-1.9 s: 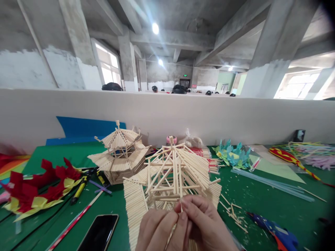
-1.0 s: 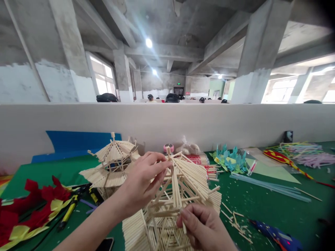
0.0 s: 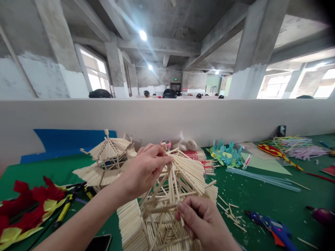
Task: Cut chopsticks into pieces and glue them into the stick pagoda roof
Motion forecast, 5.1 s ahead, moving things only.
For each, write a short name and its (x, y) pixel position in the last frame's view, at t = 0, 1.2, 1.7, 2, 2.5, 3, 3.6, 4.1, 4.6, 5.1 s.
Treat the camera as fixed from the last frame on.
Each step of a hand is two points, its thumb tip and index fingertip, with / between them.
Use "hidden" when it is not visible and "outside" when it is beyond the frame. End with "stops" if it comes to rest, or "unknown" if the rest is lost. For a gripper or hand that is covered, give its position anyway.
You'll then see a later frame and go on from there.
left hand: (163, 162)/(176, 162) (161, 165)/(177, 163) (160, 164)/(173, 158) (161, 168)/(176, 166) (159, 170)/(175, 167) (161, 171)/(175, 167) (156, 169)/(172, 160) (159, 171)/(175, 165) (162, 171)/(175, 167) (163, 172)/(175, 167)

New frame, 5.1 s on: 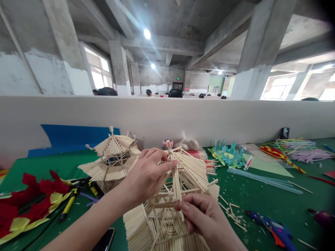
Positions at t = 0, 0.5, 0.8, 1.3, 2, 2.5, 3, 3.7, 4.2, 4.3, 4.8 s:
short wooden chopstick piece: (178, 193) (179, 193) (179, 192) (192, 199) (234, 231) (240, 233) (238, 243) hidden hidden hidden outside
left hand: (168, 168)/(179, 164) (168, 168)/(179, 164) (167, 167)/(179, 164) (161, 198)/(172, 180) outside outside outside unknown
right hand: (179, 201)/(174, 216) (181, 197)/(176, 213) (181, 197)/(175, 212) (196, 218)/(187, 226) outside outside outside outside outside outside outside

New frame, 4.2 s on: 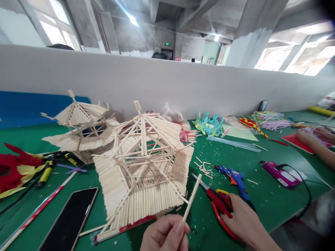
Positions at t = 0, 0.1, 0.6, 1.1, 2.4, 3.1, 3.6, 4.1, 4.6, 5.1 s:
short wooden chopstick piece: hidden hidden (207, 191) (203, 157) (210, 140) (222, 145) (221, 157) (183, 189) (189, 197) (190, 202)
red and yellow handled scissors: (216, 199) (220, 197) (215, 202) (202, 193) (207, 182) (212, 179) (227, 182) (218, 206) (207, 234) (206, 231)
right hand: (225, 210)/(224, 202) (225, 206)/(226, 200) (218, 221)/(214, 190) (205, 208)/(215, 191) (212, 205)/(222, 188) (205, 191)/(211, 182) (215, 188)/(217, 179) unknown

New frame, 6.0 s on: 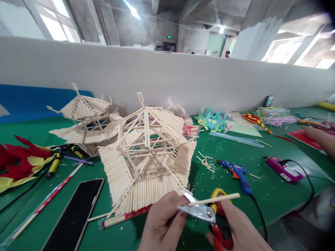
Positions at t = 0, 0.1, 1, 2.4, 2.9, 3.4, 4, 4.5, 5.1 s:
short wooden chopstick piece: (211, 201) (212, 202) (222, 209) hidden hidden (209, 190) (210, 187) (213, 189) (210, 186)
red and yellow handled scissors: (215, 218) (215, 218) (214, 221) hidden hidden (207, 220) (207, 219) (209, 221) (210, 221)
left hand: (186, 211)/(193, 221) (186, 214)/(196, 220) (192, 216)/(204, 213) unknown
right hand: (213, 232)/(209, 204) (213, 234)/(208, 210) (214, 235)/(208, 214) unknown

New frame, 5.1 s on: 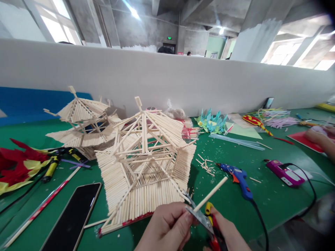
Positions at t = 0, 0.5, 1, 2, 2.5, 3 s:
short wooden chopstick piece: (210, 195) (201, 190) (206, 205) hidden hidden hidden
red and yellow handled scissors: (210, 227) (229, 220) (238, 202) (218, 197) stops
left hand: (197, 212)/(200, 232) (187, 213)/(193, 233) (202, 226)/(206, 239) unknown
right hand: (203, 225)/(202, 217) (218, 226)/(221, 203) (223, 198)/(225, 193) unknown

